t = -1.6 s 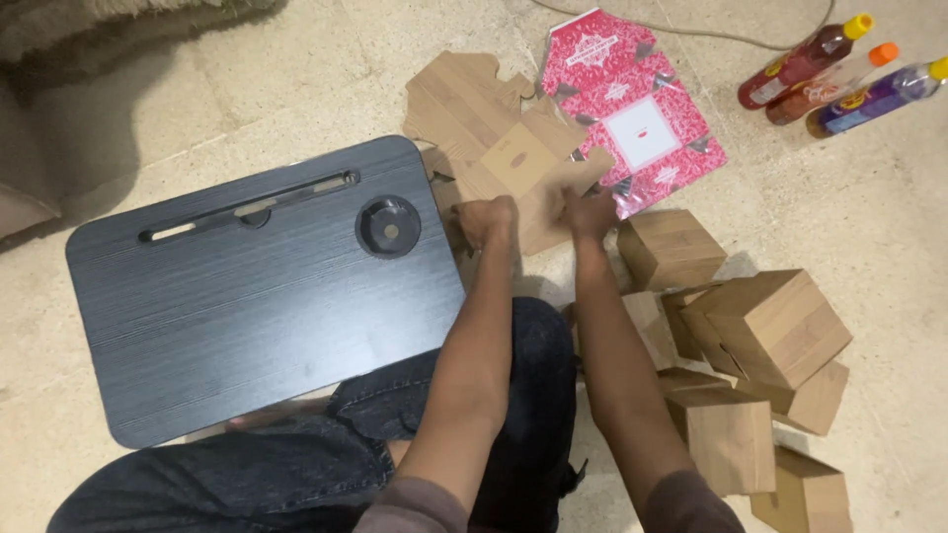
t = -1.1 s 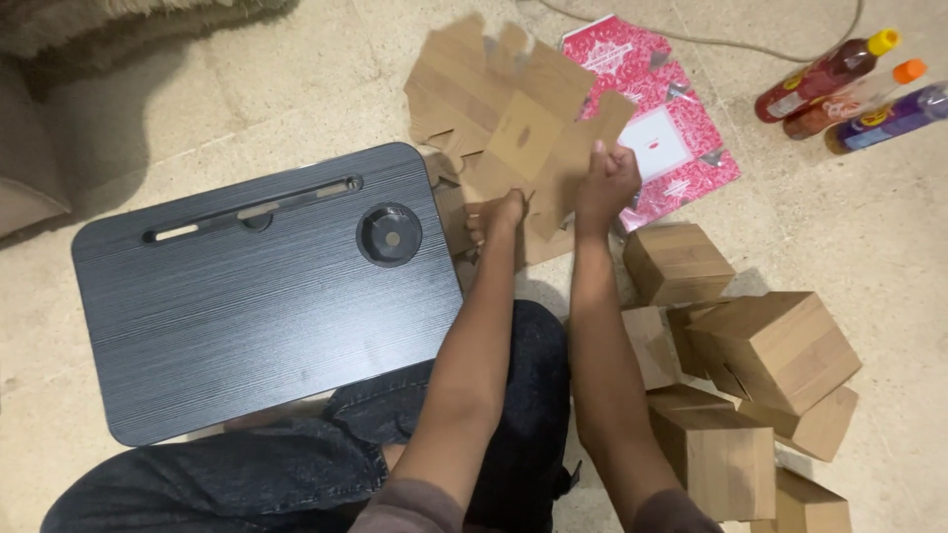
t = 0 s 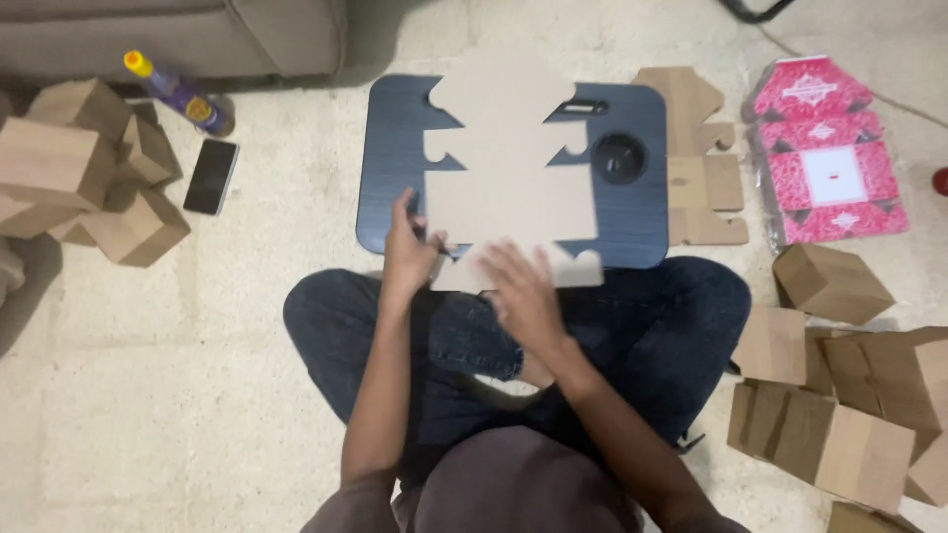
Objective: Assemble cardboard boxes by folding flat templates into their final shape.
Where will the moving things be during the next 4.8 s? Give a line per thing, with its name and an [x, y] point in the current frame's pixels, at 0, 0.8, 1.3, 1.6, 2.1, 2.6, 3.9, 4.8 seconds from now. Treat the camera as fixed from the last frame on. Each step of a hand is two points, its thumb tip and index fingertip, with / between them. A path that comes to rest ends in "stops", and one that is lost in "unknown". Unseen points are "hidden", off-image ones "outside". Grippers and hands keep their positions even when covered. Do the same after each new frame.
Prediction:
wood-patterned cardboard box template: [508, 175] [497, 157] [494, 150] [502, 154] [501, 155] [493, 161] [516, 216] [522, 225]
left hand: [443, 235]/[408, 192] [485, 267]/[498, 237] [505, 278]/[505, 240] [480, 281]/[494, 248] [482, 250]/[493, 178] [481, 305]/[498, 262] [465, 205]/[486, 187] [466, 197]/[476, 141]
right hand: [488, 295]/[475, 262] [550, 245]/[513, 234] [508, 242]/[488, 216] [511, 284]/[515, 238] [525, 233]/[517, 172] [525, 290]/[517, 252] [549, 220]/[529, 193] [566, 225]/[549, 140]

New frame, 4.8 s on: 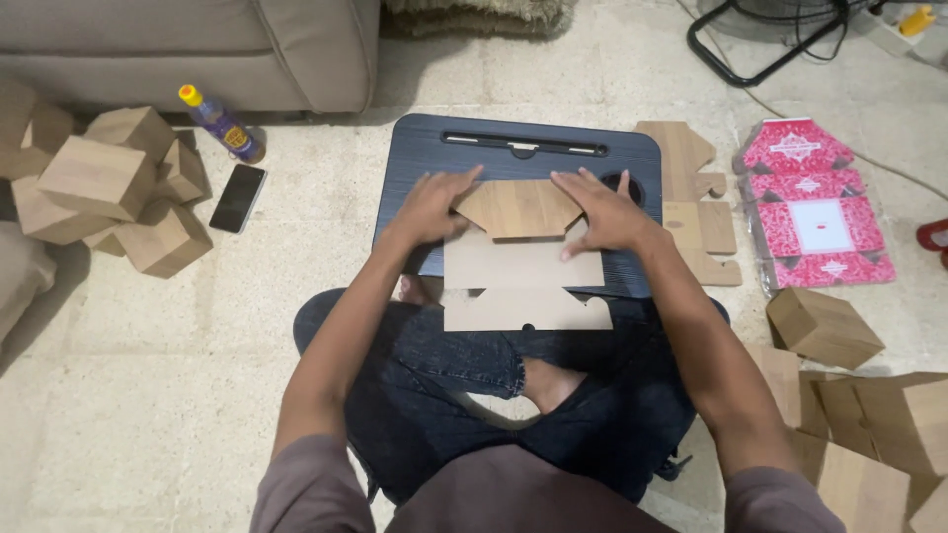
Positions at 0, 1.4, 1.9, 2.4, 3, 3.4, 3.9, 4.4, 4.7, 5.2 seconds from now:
wood-patterned cardboard box template: [523, 249] [515, 270] [516, 272] [518, 274] [530, 275] [482, 225] [489, 239] [483, 248] stops
left hand: [473, 221]/[484, 172] [468, 253]/[493, 228] [503, 255]/[509, 220] [453, 268]/[482, 214] [460, 219]/[465, 229] [417, 228]/[426, 236] [440, 305]/[433, 295] [548, 219]/[552, 200] [551, 211]/[554, 218] [531, 233]/[545, 218]
right hand: [564, 251]/[550, 174] [539, 335]/[540, 293] [500, 255]/[508, 216] [581, 261]/[571, 213] [579, 190]/[580, 186] [606, 191]/[624, 172] [579, 204]/[587, 191] [575, 213]/[585, 211] [588, 212]/[571, 208] [607, 240]/[575, 219]

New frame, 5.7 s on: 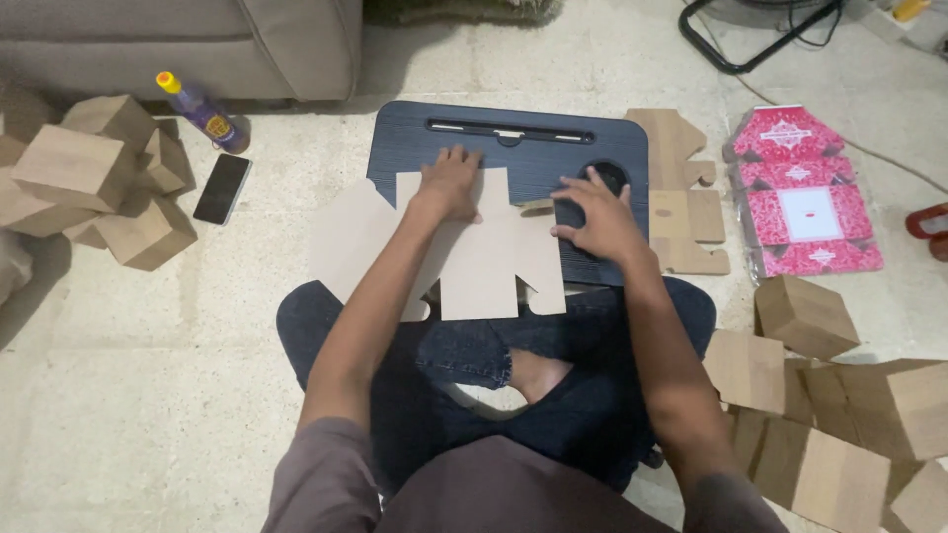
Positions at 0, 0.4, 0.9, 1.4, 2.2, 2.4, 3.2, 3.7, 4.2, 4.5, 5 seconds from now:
wood-patterned cardboard box template: [452, 244] [452, 250] [459, 248] [459, 255] [468, 261] [476, 263] [483, 250] [494, 251] [491, 241] [490, 238] [482, 234]
left hand: [476, 221]/[483, 160] [476, 224]/[473, 167] [485, 195]/[493, 172] [486, 257]/[494, 226] [461, 235]/[463, 218] [470, 208]/[469, 200] [460, 213]/[462, 182] [452, 233]/[465, 221] [443, 229]/[459, 220] [419, 220]/[433, 206] [405, 230]/[384, 200]
right hand: [560, 235]/[554, 196] [541, 227]/[544, 219] [507, 221]/[512, 182] [536, 227]/[505, 218] [522, 239]/[522, 200] [524, 211]/[534, 194] [470, 219]/[469, 201] [486, 214]/[480, 214] [503, 219]/[484, 211] [493, 226]/[487, 202] [468, 192]/[479, 190]

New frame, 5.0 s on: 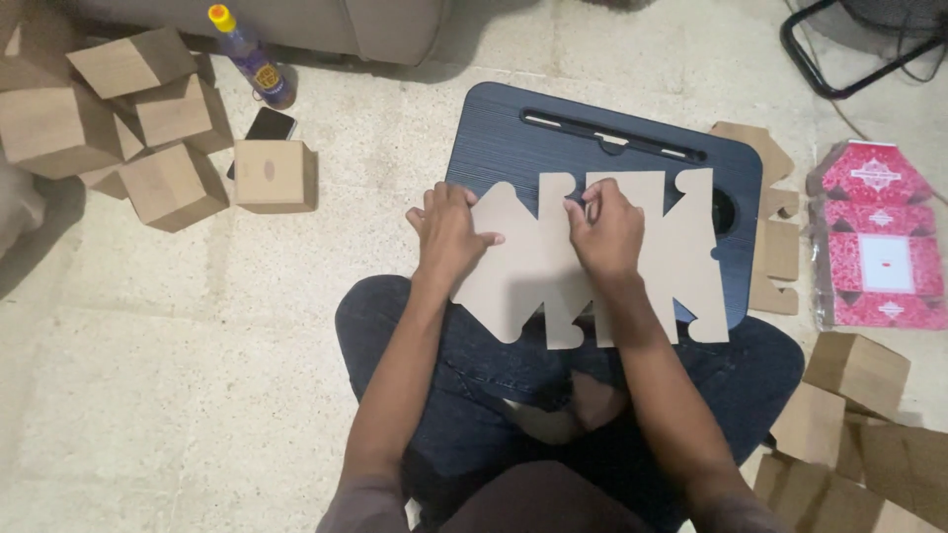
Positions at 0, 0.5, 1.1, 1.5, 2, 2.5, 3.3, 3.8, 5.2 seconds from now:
wood-patterned cardboard box template: [581, 259] [586, 258] [591, 252] [597, 252] [571, 263] [578, 243] [546, 254] [537, 261] [539, 262]
left hand: [496, 243]/[475, 206] [471, 224]/[477, 224] [452, 259]/[477, 233] [442, 261]/[461, 228] [463, 339]/[453, 320] [560, 233]/[562, 204] [621, 251]/[606, 223] [602, 229]/[601, 204] [560, 238]/[587, 175]
right hand: [567, 207]/[581, 207] [522, 219]/[520, 215] [515, 242]/[485, 227] [553, 243]/[526, 217] [586, 174]/[591, 181] [636, 289]/[615, 285] [646, 249]/[663, 223] [647, 235]/[647, 227] [638, 227]/[645, 223]

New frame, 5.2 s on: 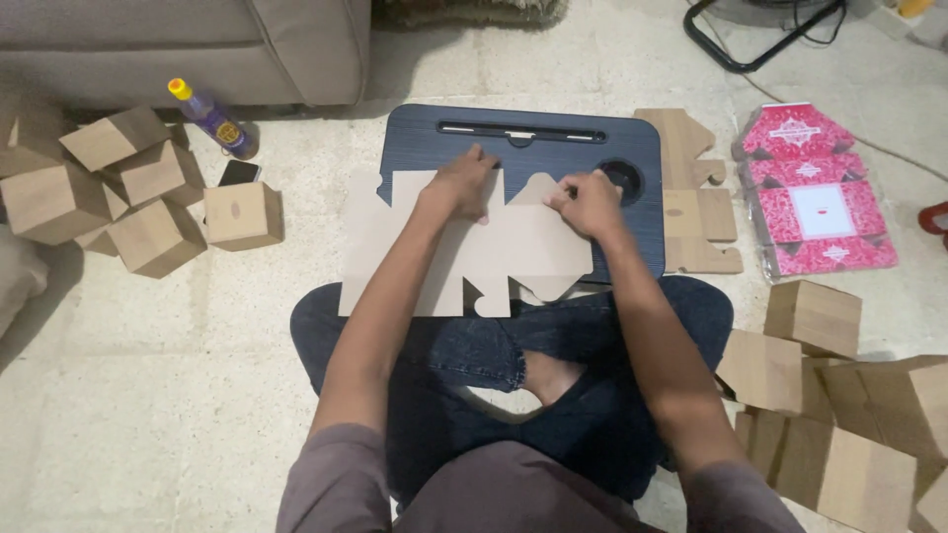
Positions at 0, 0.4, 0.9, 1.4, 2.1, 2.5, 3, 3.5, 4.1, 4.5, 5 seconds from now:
wood-patterned cardboard box template: [467, 244] [471, 247] [475, 253] [474, 253] [471, 250] [475, 253] [474, 247] [475, 250] [477, 262] [512, 211] [503, 208]
left hand: [478, 218]/[494, 160] [482, 218]/[487, 171] [466, 225]/[478, 220] [451, 238]/[468, 214] [423, 224]/[419, 192] [421, 238]/[424, 231] [422, 300]/[428, 240] [415, 304]/[412, 247] [383, 243]/[343, 210] [409, 208]/[408, 201] [396, 200]/[404, 190]
right hand: [550, 199]/[556, 195] [498, 215]/[506, 181] [512, 215]/[495, 212] [518, 222]/[502, 203] [458, 224]/[466, 192] [459, 221]/[448, 221] [463, 255]/[432, 238] [497, 245]/[468, 222] [456, 206]/[464, 206] [472, 165]/[463, 130] [427, 192]/[423, 190]

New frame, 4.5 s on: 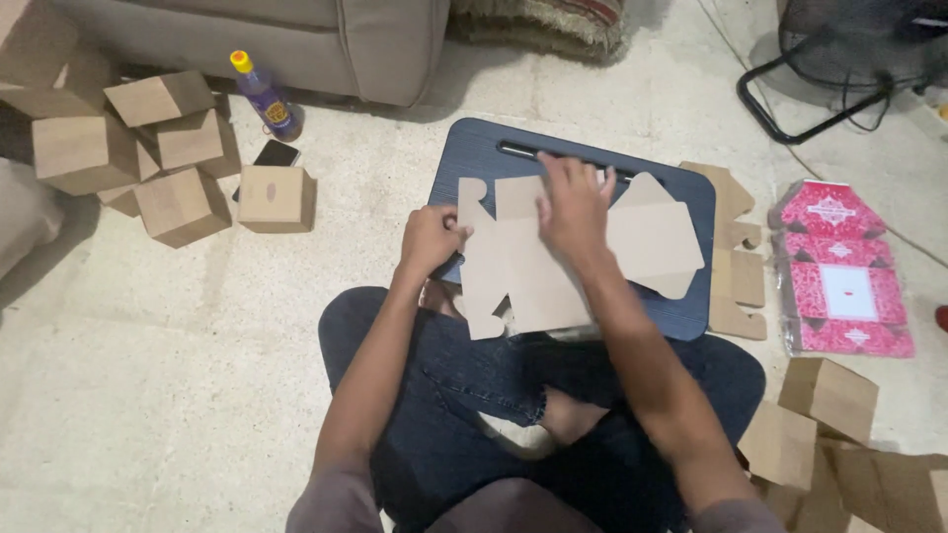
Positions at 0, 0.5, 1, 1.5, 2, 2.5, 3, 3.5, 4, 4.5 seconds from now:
wood-patterned cardboard box template: [570, 255] [561, 250] [569, 244] [576, 253] [580, 251] [560, 261] [570, 260] [578, 269] [571, 308] [600, 292]
left hand: [465, 233]/[464, 225] [453, 223]/[463, 214] [445, 251]/[464, 235] [433, 274]/[449, 236] [463, 245]/[480, 204] [462, 212]/[455, 228] [440, 316]/[467, 289] [482, 290]/[473, 298] [522, 298]/[519, 296] [561, 265]/[563, 260]
right hand: [539, 203]/[538, 167] [485, 220]/[481, 217] [491, 231]/[468, 227] [514, 243]/[496, 227] [573, 295]/[572, 259] [574, 389]/[569, 370] [551, 331]/[549, 325] [551, 275]/[545, 281] [565, 310]/[555, 316] [610, 281]/[605, 306]

